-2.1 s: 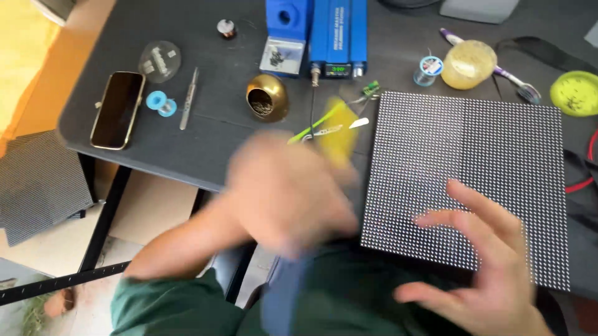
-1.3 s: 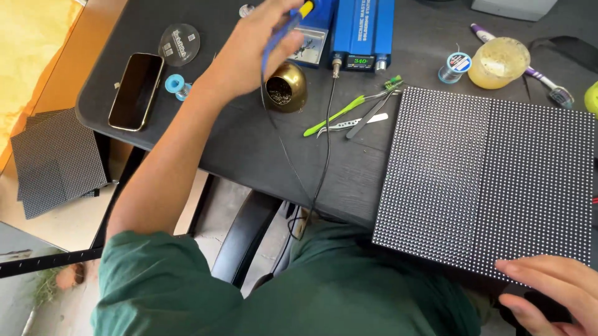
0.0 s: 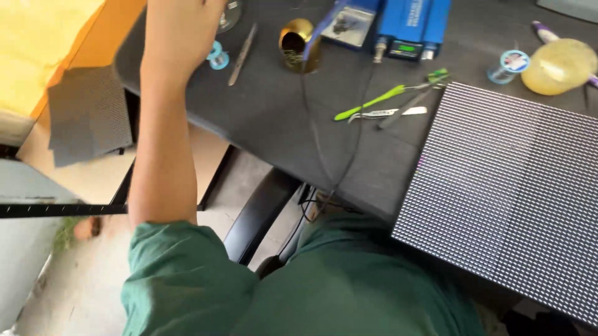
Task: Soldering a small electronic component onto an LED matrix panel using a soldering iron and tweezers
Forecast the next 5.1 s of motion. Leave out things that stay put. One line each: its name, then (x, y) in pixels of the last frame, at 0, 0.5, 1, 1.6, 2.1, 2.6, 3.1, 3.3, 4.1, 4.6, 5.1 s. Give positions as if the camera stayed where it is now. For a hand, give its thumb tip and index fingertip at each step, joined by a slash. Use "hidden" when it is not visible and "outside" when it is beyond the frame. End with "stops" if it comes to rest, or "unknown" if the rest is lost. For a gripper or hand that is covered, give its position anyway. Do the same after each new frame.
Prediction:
small black spool of copper wire: hidden hidden hidden outside outside (595, 222) (592, 225) (593, 225) (588, 227) (579, 228) (584, 234)

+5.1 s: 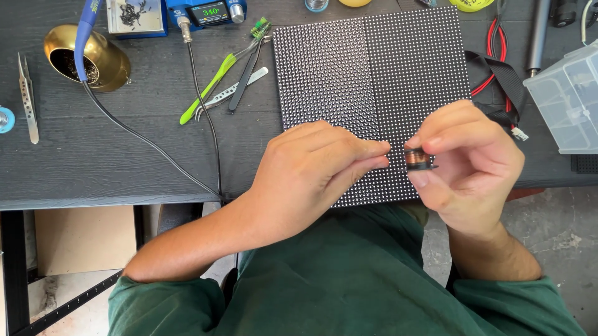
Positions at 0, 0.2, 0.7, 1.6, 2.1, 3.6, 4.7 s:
left hand: (382, 166)/(385, 150) (383, 166)/(386, 150) (384, 166)/(384, 149) (384, 166)/(384, 153) (383, 166)/(382, 153) (383, 167)/(383, 158) (382, 167)/(379, 161)
right hand: (410, 168)/(432, 147) (408, 171)/(445, 139) (414, 163)/(447, 125) (409, 170)/(419, 148) (409, 170)/(423, 150) (405, 167)/(411, 140) (411, 159)/(410, 130)

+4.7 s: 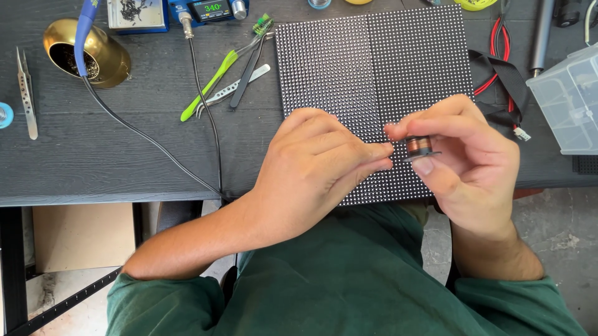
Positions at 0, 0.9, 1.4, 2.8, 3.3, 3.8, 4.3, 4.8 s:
small black spool of copper wire: (419, 147) (417, 155) (420, 154) (430, 158) (417, 161) (413, 157) (408, 160) (414, 155)
left hand: (386, 165)/(383, 158) (387, 167)/(389, 154) (386, 167)/(388, 153) (389, 170)/(383, 163) (387, 171)/(384, 162) (386, 166)/(383, 160) (383, 162)/(371, 176) (380, 167)/(368, 178)
right hand: (415, 157)/(415, 127) (417, 159)/(441, 133) (418, 163)/(448, 138) (420, 167)/(427, 144) (409, 169)/(415, 146) (410, 171)/(430, 140) (410, 163)/(415, 155) (423, 154)/(426, 149)

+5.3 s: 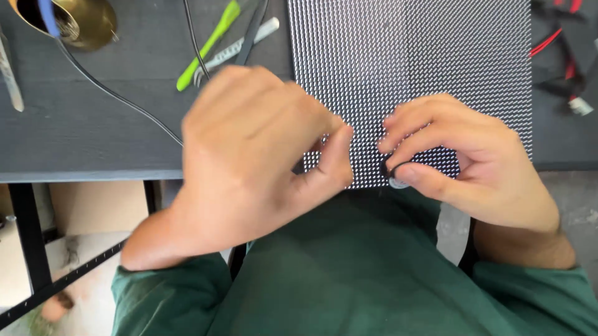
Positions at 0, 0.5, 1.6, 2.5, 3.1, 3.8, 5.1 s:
small black spool of copper wire: (396, 172) (368, 173) (360, 158) (376, 152) (406, 146) (401, 151) (429, 154)
left hand: (338, 117)/(318, 143) (335, 96)/(321, 109) (306, 146)/(295, 141) (359, 166)/(344, 174) (358, 156)/(329, 168) (390, 152)/(370, 153) (424, 187)/(436, 121)
right hand: (398, 169)/(395, 168) (361, 164)/(361, 163) (352, 189)/(363, 139) (371, 171)/(385, 156) (393, 174)/(429, 147) (390, 177)/(412, 151) (436, 179)/(455, 137)

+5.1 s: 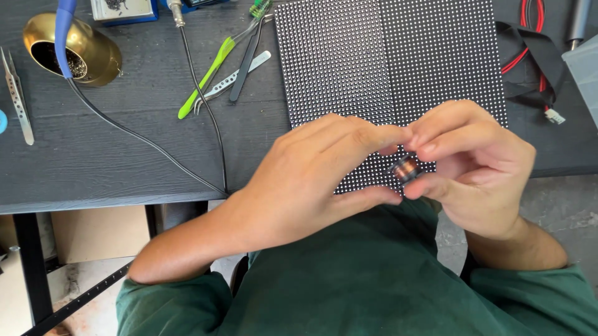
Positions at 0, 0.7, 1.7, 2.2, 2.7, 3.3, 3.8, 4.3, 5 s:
small black spool of copper wire: (406, 170) (421, 146) (402, 151) (393, 159) (418, 152) (448, 143) (447, 154) (428, 169) (422, 183)
left hand: (402, 200)/(405, 141) (377, 183)/(388, 99) (373, 156)/(391, 128) (394, 168)/(408, 169) (384, 158)/(388, 154) (377, 163)/(372, 159) (390, 174)/(378, 169) (399, 183)/(384, 181) (402, 191)/(402, 190)
right hand: (413, 192)/(426, 154) (421, 162)/(438, 122) (405, 165)/(409, 129) (406, 181)/(403, 128) (383, 176)/(390, 145) (438, 154)/(437, 121) (432, 171)/(446, 119) (429, 183)/(440, 131) (423, 194)/(422, 178)

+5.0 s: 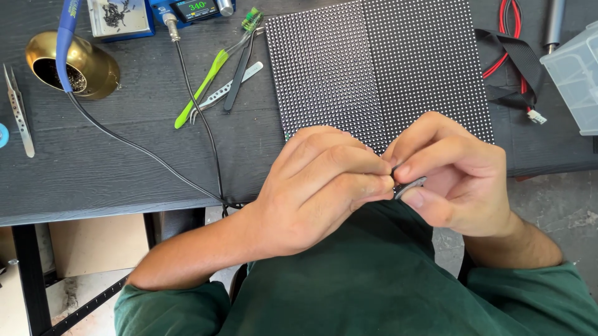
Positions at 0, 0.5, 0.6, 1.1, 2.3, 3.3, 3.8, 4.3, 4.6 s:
small black spool of copper wire: (405, 182) (407, 184) (416, 185) (468, 204) (470, 197) (412, 175) (357, 195) (343, 189) (342, 189)
left hand: (382, 188)/(383, 187) (381, 189)/(395, 186) (382, 195)/(402, 186) (406, 206)/(412, 194) (402, 202)/(402, 199) (393, 202)/(353, 220) (317, 167)/(302, 182) (313, 210)/(305, 201) (317, 217)/(298, 209)
right hand: (406, 192)/(404, 176) (406, 193)/(410, 180) (412, 193)/(412, 179) (462, 214)/(473, 195) (478, 203)/(480, 186) (419, 178)/(418, 168) (359, 189)/(349, 190) (338, 180)/(339, 181) (338, 181)/(332, 183)

